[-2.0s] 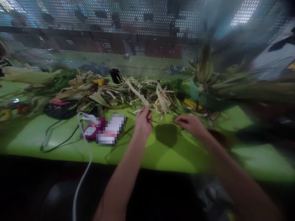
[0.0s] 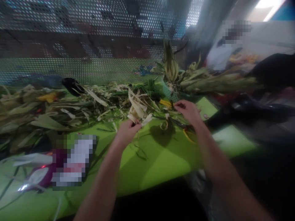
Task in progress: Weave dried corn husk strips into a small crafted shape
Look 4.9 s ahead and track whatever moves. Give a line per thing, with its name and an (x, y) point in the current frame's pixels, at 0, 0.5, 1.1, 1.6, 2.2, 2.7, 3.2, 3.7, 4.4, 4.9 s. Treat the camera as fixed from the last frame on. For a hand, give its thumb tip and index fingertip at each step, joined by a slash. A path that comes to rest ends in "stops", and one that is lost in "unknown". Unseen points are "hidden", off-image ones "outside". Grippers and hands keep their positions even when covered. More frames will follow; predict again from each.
woven corn husk cross: (141, 124) (151, 140) (153, 139) (155, 142) (154, 139) (152, 142) stops
long pale corn husk: (137, 106) (137, 106) (137, 106) (137, 106) (137, 106) (137, 105) (143, 99) (133, 105) outside (139, 102)
narrow corn husk strip: (115, 127) (115, 127) (115, 127) (116, 132) (146, 86) hidden hidden hidden hidden hidden
left hand: (142, 126)/(141, 128) (150, 140)/(148, 141) (153, 142)/(153, 143) (154, 140)/(155, 136) (154, 142)/(152, 138) (147, 125)/(147, 129) unknown
right hand: (175, 107)/(174, 107) (170, 111)/(168, 109) (144, 123)/(141, 123) (117, 133)/(116, 135) (143, 94)/(147, 94) (144, 109)/(145, 107) (147, 110)/(149, 108) (159, 108)/(158, 108) (163, 107)/(162, 108) (146, 111)/(146, 110)

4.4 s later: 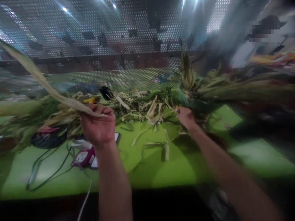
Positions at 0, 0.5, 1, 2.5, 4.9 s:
long pale corn husk: (58, 95) (157, 107) (157, 107) (112, 100) (166, 116)
left hand: (85, 105)/(93, 107) (161, 114)/(158, 114) (162, 116)/(160, 116) (119, 102)/(118, 104) (169, 118)/(167, 118)
right hand: (178, 112)/(177, 113) (162, 115)/(162, 114) (163, 117)/(164, 118) (176, 114)/(177, 111) (201, 144)/(193, 130)

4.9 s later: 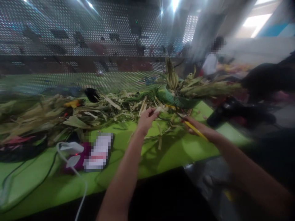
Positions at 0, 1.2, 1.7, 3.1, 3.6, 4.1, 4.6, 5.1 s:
long pale corn husk: (158, 110) (159, 109) (155, 100) (159, 99) (152, 101) (150, 101) (152, 102) (152, 100)
yellow-handled scissors: (190, 125) (185, 120) hidden hidden hidden hidden hidden hidden
left hand: (161, 112)/(159, 113) (157, 112)/(156, 110) (154, 109)/(153, 111) (159, 114)/(157, 117) (158, 114)/(155, 115) (160, 114)/(156, 115) (162, 115)/(159, 115) (159, 115)/(156, 115)
right hand: (187, 130)/(181, 122) (182, 116)/(178, 114) (164, 108)/(162, 109) (161, 113)/(163, 117) (160, 116)/(158, 114) (159, 117)/(160, 117) (160, 115)/(162, 114) (159, 117)/(159, 115)

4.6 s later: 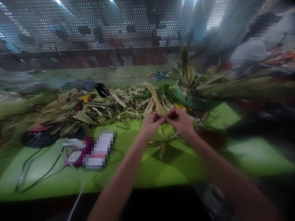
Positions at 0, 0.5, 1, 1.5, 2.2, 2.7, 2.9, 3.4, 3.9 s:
long pale corn husk: (157, 103) (157, 100) (156, 105) (167, 100) hidden hidden hidden hidden hidden
tangle of husk scraps: hidden hidden hidden hidden hidden hidden (135, 96) (145, 83) (148, 83)
left hand: (167, 119)/(164, 118) (163, 119)/(161, 118) (165, 121)/(162, 118) (166, 120)/(163, 117) (155, 123)/(156, 123) (157, 122)/(158, 122) (155, 123)/(155, 121) (147, 111)/(146, 113) (140, 109)/(140, 110)
right hand: (165, 119)/(168, 117) (164, 121)/(163, 119) (165, 119)/(164, 120) (165, 118)/(166, 119) (130, 91)/(129, 92) unknown

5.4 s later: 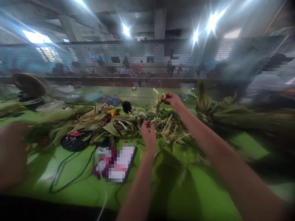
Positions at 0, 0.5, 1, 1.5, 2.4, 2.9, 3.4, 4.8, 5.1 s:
tangle of husk scraps: (159, 98) (165, 109) (174, 111) hidden hidden hidden hidden hidden hidden
left hand: (152, 124)/(150, 122) (161, 119)/(160, 119) (163, 121)/(161, 121) (163, 121)/(162, 121) (166, 124)/(165, 124) (164, 123)/(163, 125) (160, 124)/(159, 126) (155, 124)/(156, 126) (158, 123)/(159, 125)
right hand: (162, 100)/(164, 98) (168, 111)/(169, 109) (176, 111)/(178, 111) (174, 113)/(174, 108) (176, 113)/(174, 111) (170, 115)/(171, 115) (174, 104)/(178, 107) (146, 102)/(148, 103) (178, 121)/(177, 122)

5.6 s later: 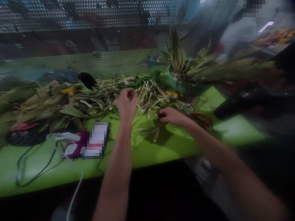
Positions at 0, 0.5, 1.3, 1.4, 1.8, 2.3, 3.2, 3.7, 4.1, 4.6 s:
woven corn husk cross: (158, 126) (161, 109) (160, 99) (161, 100) (161, 100) (159, 99) (157, 97) (160, 99) (160, 101) (157, 99)
left hand: (136, 95)/(134, 92) (162, 112)/(162, 111) (160, 102)/(158, 101) (160, 102)/(158, 102) (160, 100)/(158, 104) (160, 102)/(159, 101) (158, 101)/(155, 99) (161, 103)/(160, 101) (159, 99)/(160, 103) (152, 95)/(154, 100)
right hand: (158, 122)/(159, 122) (158, 102)/(157, 101) (164, 103)/(161, 101) (164, 101)/(163, 100) (165, 100)/(165, 99) (165, 102)/(164, 101) (167, 98)/(168, 98) (165, 101)/(164, 101) stops

